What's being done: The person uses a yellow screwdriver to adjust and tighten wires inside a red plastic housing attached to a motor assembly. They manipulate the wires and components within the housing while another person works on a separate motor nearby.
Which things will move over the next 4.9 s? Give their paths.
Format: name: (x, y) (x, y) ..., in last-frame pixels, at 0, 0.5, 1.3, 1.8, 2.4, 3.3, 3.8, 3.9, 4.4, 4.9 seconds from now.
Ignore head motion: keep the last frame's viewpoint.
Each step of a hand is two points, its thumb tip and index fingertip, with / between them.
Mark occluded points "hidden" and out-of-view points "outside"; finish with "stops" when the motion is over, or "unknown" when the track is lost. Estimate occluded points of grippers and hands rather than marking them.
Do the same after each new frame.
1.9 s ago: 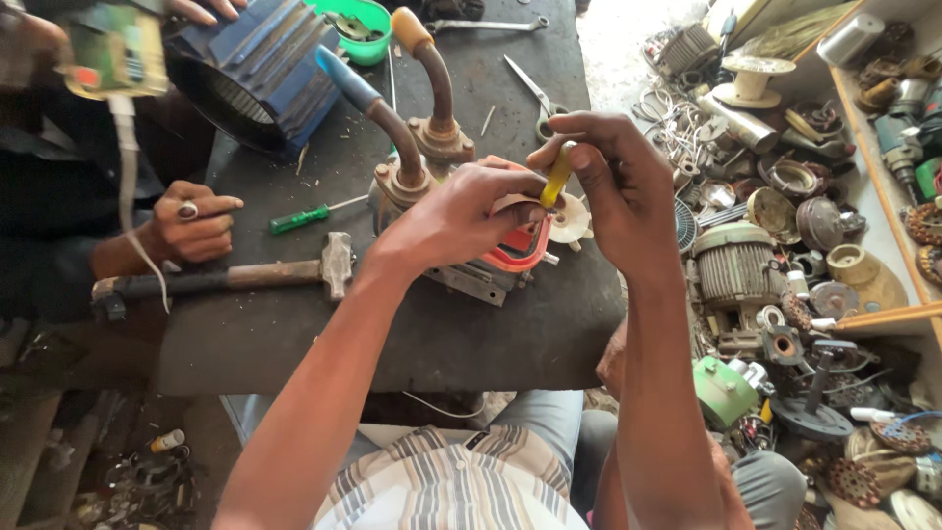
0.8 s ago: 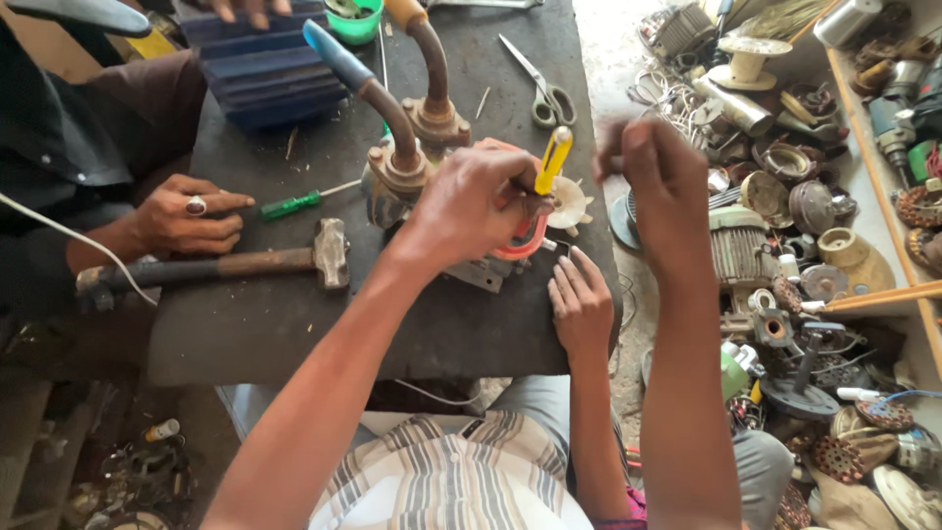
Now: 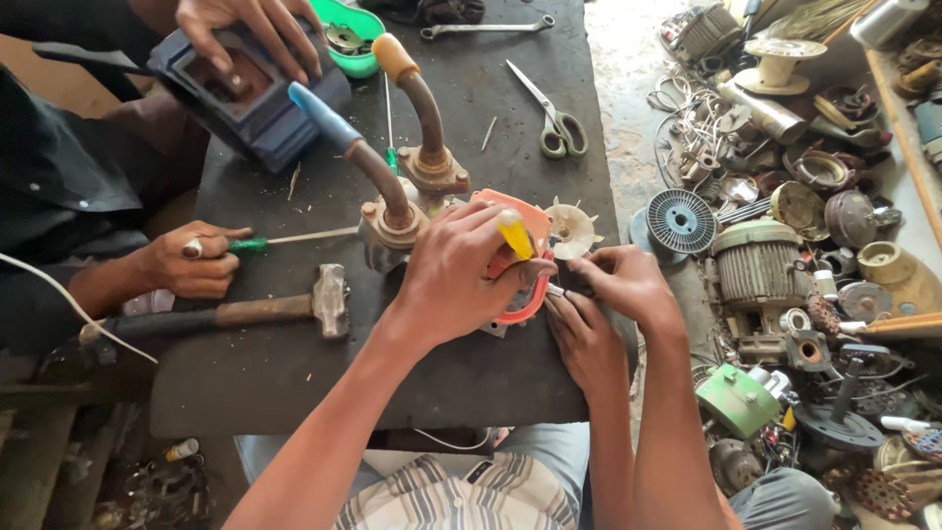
yellow screwdriver: (517, 237) (510, 243) (529, 259) (535, 238) (573, 220) (542, 230) (548, 220) (545, 223) (550, 221) (555, 223)
left hand: (553, 271)/(519, 254) (551, 270)/(519, 259) (556, 282)/(527, 260) (534, 278)/(535, 232) (528, 279)/(534, 221) (530, 286)/(531, 213) (530, 283)/(528, 216) (526, 291)/(536, 222) (521, 287)/(536, 216) (519, 284)/(540, 218)
right hand: (572, 262)/(584, 263) (558, 306)/(576, 306) (381, 13)/(409, 4) (547, 276)/(551, 215) (561, 235)/(605, 176) (552, 236)/(541, 180) (547, 220)/(553, 160) (549, 225)/(561, 156) (562, 228)/(568, 171) (554, 215)/(568, 169)

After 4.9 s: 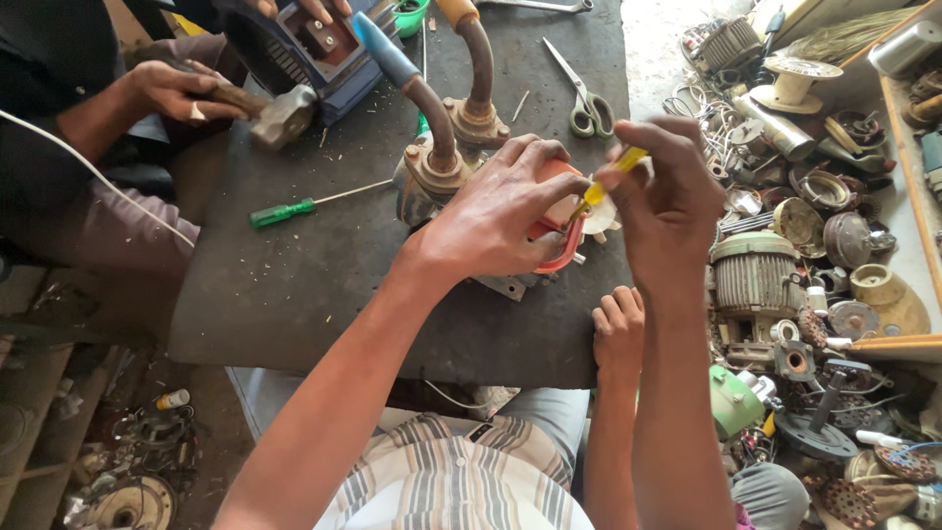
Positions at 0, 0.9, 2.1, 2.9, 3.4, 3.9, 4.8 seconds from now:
yellow screwdriver: (606, 181) (605, 175) (671, 191) (658, 245) (650, 214) (621, 178) (620, 189)
left hand: (557, 243)/(584, 182) (559, 244)/(585, 205) (563, 244)/(576, 224) (563, 234)/(596, 160) (550, 225)/(579, 183) (549, 233)/(572, 169) (553, 233)/(559, 172)
right hand: (607, 173)/(626, 131) (635, 160)/(630, 135) (720, 163)/(719, 151) (697, 214)/(690, 200) (692, 176)/(709, 139) (635, 149)/(668, 121) (627, 167)/(655, 148)

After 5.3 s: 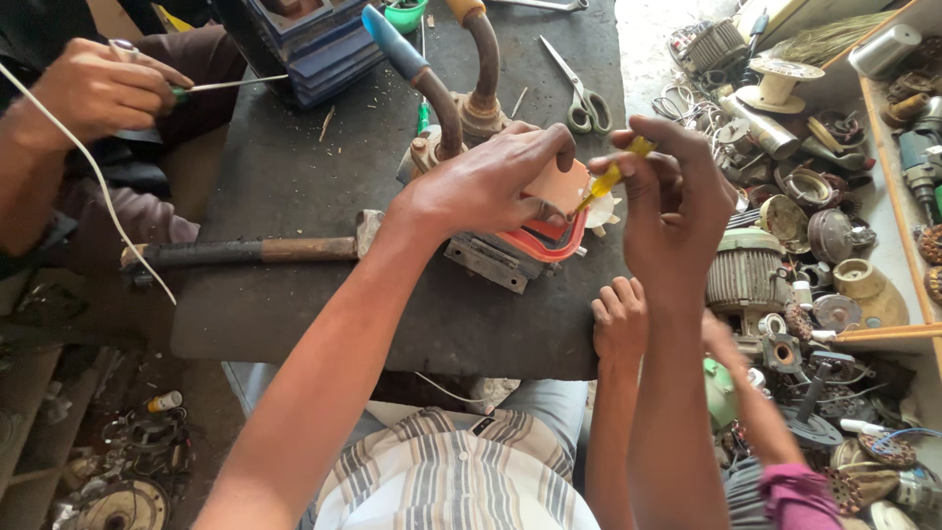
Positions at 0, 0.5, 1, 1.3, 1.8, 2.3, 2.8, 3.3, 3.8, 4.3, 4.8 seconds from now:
yellow screwdriver: (611, 175) (606, 165) (603, 175) (599, 176) (603, 168) (652, 214) (675, 222) (641, 136) (628, 122) (620, 121) (614, 120)
left hand: (558, 226)/(561, 164) (539, 226)/(576, 198) (543, 225)/(575, 202) (544, 227)/(574, 203) (546, 223)/(578, 202) (550, 224)/(576, 208) (560, 227)/(568, 181) (576, 220)/(572, 164) (576, 222)/(582, 163) (575, 222)/(578, 161) (574, 220)/(573, 161)
right hand: (623, 146)/(637, 120) (618, 151)/(628, 105) (611, 150)/(624, 128) (608, 152)/(622, 128) (624, 156)/(627, 123) (681, 209)/(716, 185) (678, 225)/(726, 228) (634, 132)/(678, 93) (621, 117)/(653, 71) (612, 111)/(637, 56) (615, 117)/(616, 69)

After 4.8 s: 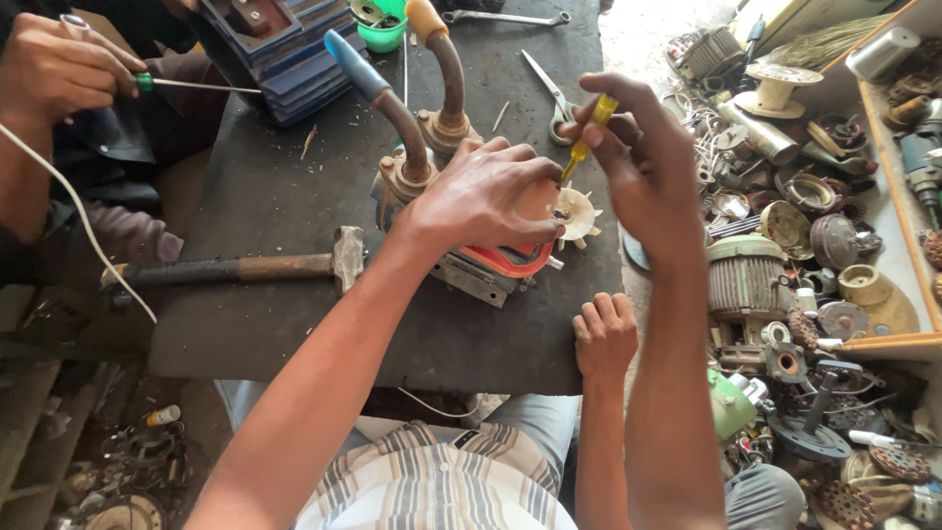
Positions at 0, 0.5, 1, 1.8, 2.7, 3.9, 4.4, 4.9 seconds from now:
yellow screwdriver: (586, 140) (586, 145) (592, 131) (595, 133) (585, 126) (593, 135) (604, 187) (587, 189)
left hand: (554, 237)/(555, 178) (555, 237)/(553, 179) (553, 238)/(553, 177) (530, 250)/(557, 167) (531, 249)/(553, 169) (529, 236)/(537, 159) (527, 240)/(538, 162) (527, 238)/(541, 166)
right hand: (587, 136)/(586, 89) (594, 126)/(603, 73) (599, 110)/(618, 63) (588, 108)/(615, 78) (593, 107)/(597, 71) (588, 112)/(614, 82) (625, 172)/(647, 149) (592, 171)/(622, 144)

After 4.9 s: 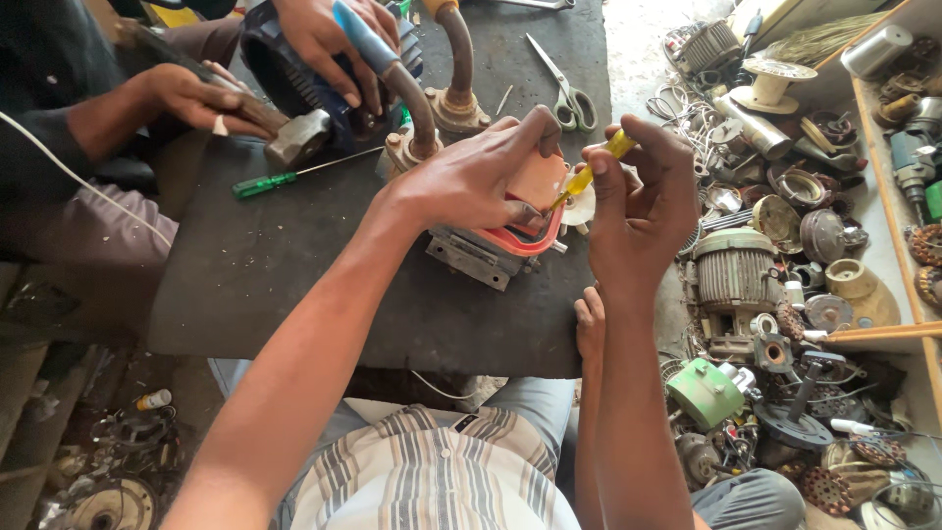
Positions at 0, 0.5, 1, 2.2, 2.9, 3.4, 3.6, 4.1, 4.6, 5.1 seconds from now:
yellow screwdriver: (592, 171) (586, 169) (578, 166) (573, 171) (585, 156) (672, 179) (656, 194) (609, 146) (585, 94) (566, 100)
left hand: (530, 221)/(545, 148) (528, 219)/(546, 150) (529, 222)/(547, 150) (540, 224)/(545, 141) (545, 219)/(541, 145) (542, 229)/(551, 152) (529, 235)/(559, 163) (436, 182)/(427, 181) (481, 209)/(447, 178) (553, 197)/(489, 100)
right hand: (597, 153)/(628, 125) (587, 150)/(621, 127) (574, 140)/(603, 127) (576, 160)/(592, 117) (597, 148)/(606, 114) (706, 156)/(728, 126) (679, 174)/(700, 141) (637, 130)/(681, 87) (602, 85)/(621, 45) (581, 75)/(608, 46)

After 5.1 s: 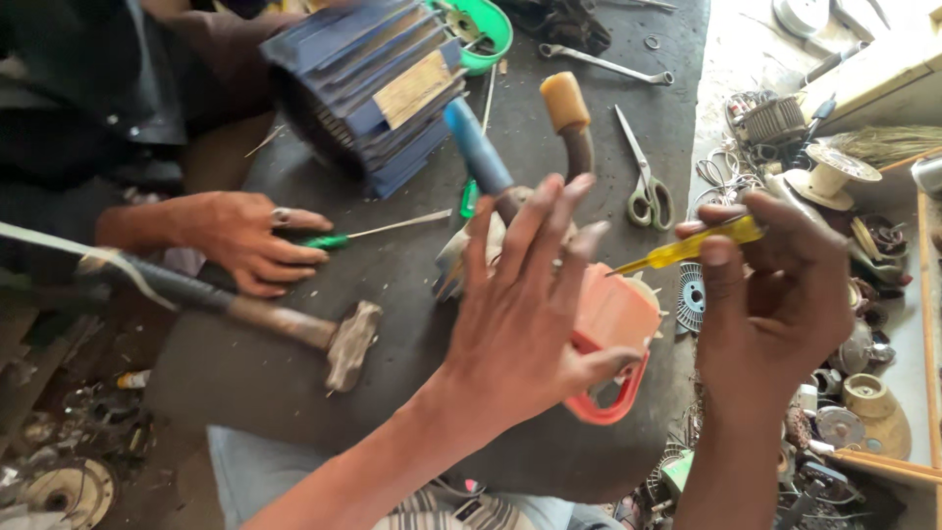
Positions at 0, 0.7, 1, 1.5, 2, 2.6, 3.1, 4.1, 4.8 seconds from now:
yellow screwdriver: (684, 250) (670, 224) (654, 226) (653, 237) (639, 229) (641, 223) (643, 209) (641, 214) (654, 213)
left hand: (636, 358)/(590, 226) (617, 379)/(578, 257) (614, 381)/(586, 255) (615, 386)/(592, 252) (584, 370)/(656, 334) (568, 356)/(606, 302) (564, 349)/(596, 294) (559, 347)/(604, 283) (560, 349)/(598, 290)
right hand: (714, 232)/(759, 208) (683, 212)/(727, 176) (649, 215)/(697, 187) (663, 227)/(680, 182) (660, 219)/(661, 178) (641, 210)/(653, 168) (648, 209)/(652, 163) (648, 194)/(655, 148) (652, 206)/(661, 168)

